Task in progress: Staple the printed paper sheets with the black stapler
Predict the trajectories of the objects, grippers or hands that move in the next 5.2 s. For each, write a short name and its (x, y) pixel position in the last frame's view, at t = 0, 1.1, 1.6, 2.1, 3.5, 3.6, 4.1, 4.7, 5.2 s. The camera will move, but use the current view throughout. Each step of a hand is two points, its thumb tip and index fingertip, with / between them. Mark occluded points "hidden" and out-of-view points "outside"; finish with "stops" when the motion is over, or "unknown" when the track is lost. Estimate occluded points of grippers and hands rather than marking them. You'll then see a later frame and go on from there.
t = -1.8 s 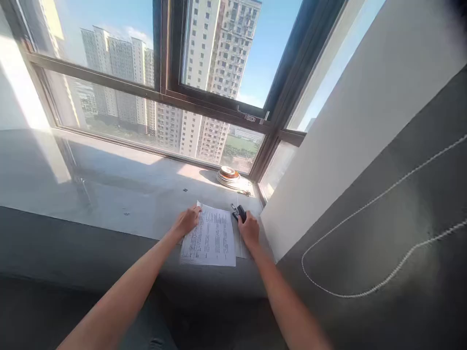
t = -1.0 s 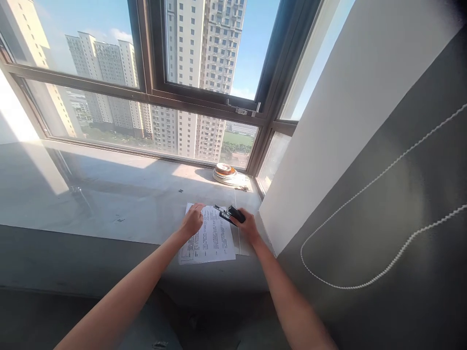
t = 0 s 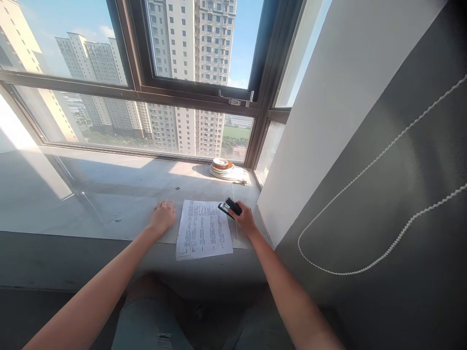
black stapler: (231, 207) (214, 208) (204, 202) (203, 202) (210, 216) (210, 218) (210, 216) (190, 215) (190, 217)
printed paper sheets: (205, 229) (212, 227) (202, 219) stops
left hand: (174, 211)/(173, 203) (169, 212)/(168, 205) (169, 211)/(168, 205) (169, 211)/(169, 205) (192, 223)/(189, 207) (192, 223)/(189, 207) (191, 223)/(189, 208) (175, 205)/(182, 207) (180, 208)/(182, 208)
right hand: (229, 209)/(232, 209) (214, 212)/(215, 210) (205, 207)/(205, 205) (203, 207)/(204, 204) (219, 210)/(214, 213) (221, 211)/(215, 212) (210, 218)/(211, 213) (191, 224)/(178, 222) (191, 229)/(178, 225)

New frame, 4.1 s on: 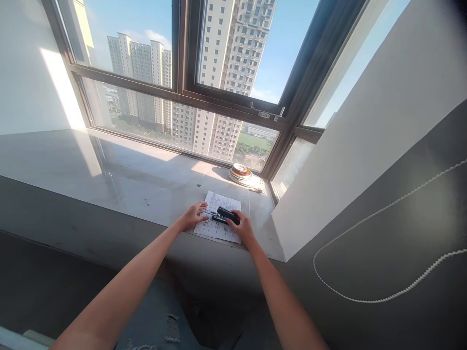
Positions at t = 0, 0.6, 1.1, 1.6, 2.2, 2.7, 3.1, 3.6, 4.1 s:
black stapler: (227, 216) (210, 211) (210, 213) (225, 215) (218, 213) (226, 217) stops
left hand: (211, 219)/(209, 204) (199, 199)/(203, 203) (203, 203)/(203, 204) (207, 211)/(208, 208) (207, 213)/(207, 209) (208, 211)/(204, 215) (200, 198)/(200, 202) (196, 190)/(201, 186) (193, 200)/(195, 202)
right hand: (229, 218)/(230, 213) (213, 220)/(202, 215) (212, 224)/(201, 217) (224, 216)/(229, 209) (218, 209)/(212, 207) (251, 205)/(249, 206) (257, 214)/(255, 212) stops

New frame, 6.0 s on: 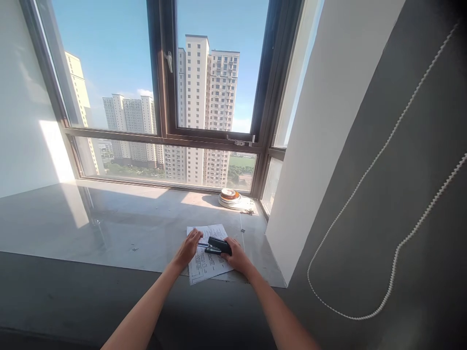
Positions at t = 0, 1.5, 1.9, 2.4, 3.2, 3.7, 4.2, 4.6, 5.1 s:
left hand: (200, 238)/(203, 239) (206, 243)/(207, 245) (205, 244)/(206, 245) (206, 246)/(209, 247) (203, 241)/(208, 242) (203, 239)/(203, 241) (200, 239)/(204, 241) (199, 240)/(203, 242) (203, 240)/(206, 238)

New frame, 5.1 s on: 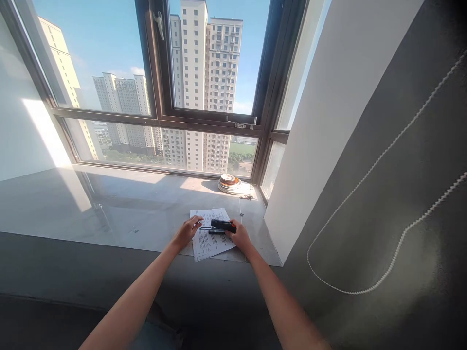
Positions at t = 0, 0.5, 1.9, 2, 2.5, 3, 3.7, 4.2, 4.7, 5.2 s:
black stapler: (223, 227) (222, 227) (222, 227) (222, 226) (222, 227) (222, 227) (217, 231) (214, 235) (237, 242) (244, 238)
printed paper sheets: (212, 235) (212, 235) (212, 235) (212, 235) (212, 235) (212, 235) (212, 235) (212, 235) (229, 246) (204, 237)
left hand: (201, 224)/(204, 221) (204, 228)/(205, 228) (205, 227)/(205, 227) (205, 227)/(205, 227) (203, 227)/(203, 228) (200, 226)/(203, 223) (204, 232)/(203, 226) (203, 230)/(203, 226) (182, 225)/(183, 221) (172, 226)/(172, 217)
right hand: (227, 232)/(226, 225) (226, 232)/(226, 225) (226, 232)/(226, 225) (226, 232)/(225, 224) (227, 232)/(226, 225) (227, 232)/(226, 225) (222, 236)/(221, 228) (220, 241)/(217, 230) (239, 249)/(238, 240) (242, 221)/(239, 215)

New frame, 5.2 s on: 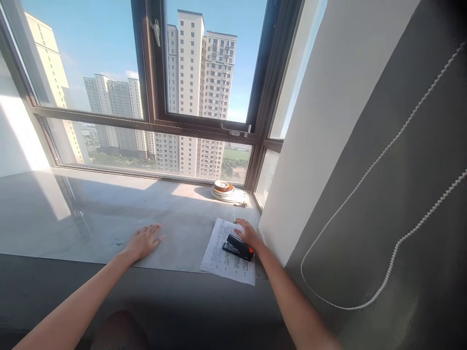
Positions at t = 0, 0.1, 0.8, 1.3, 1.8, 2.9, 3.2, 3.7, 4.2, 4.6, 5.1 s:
black stapler: (239, 248) (239, 248) (239, 248) (239, 248) (239, 248) (239, 248) (207, 245) (220, 211) (216, 216) stops
printed paper sheets: (230, 253) (230, 253) (230, 253) (230, 253) (230, 253) (230, 253) (230, 253) (196, 251) (193, 253) stops
left hand: (161, 237)/(163, 226) (150, 235)/(150, 225) (137, 227)/(140, 221) (140, 228)/(143, 228) (146, 230)/(145, 230) (197, 216)/(196, 217) stops
right hand: (236, 230)/(234, 224) (231, 231)/(228, 224) (176, 219)/(174, 214) (182, 226)/(178, 221) (199, 227)/(195, 221) (201, 214)/(203, 224) (202, 237)/(204, 233) (219, 205)/(217, 201) (217, 212)/(211, 209) (213, 213)/(210, 210) (212, 210)/(208, 214)

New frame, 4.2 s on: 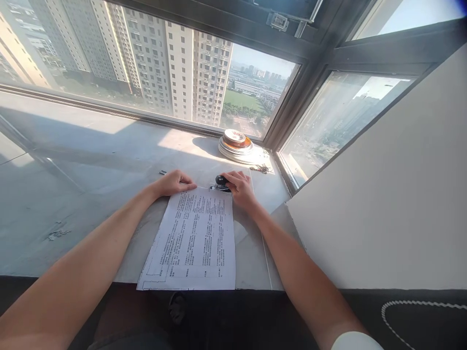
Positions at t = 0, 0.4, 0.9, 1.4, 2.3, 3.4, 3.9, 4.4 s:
right hand: (228, 182)/(218, 176) (223, 184)/(218, 177) (223, 182)/(215, 186) (218, 185)/(223, 166) (215, 193)/(211, 175) (214, 203)/(213, 169) (218, 188)/(211, 176) (225, 184)/(223, 176)

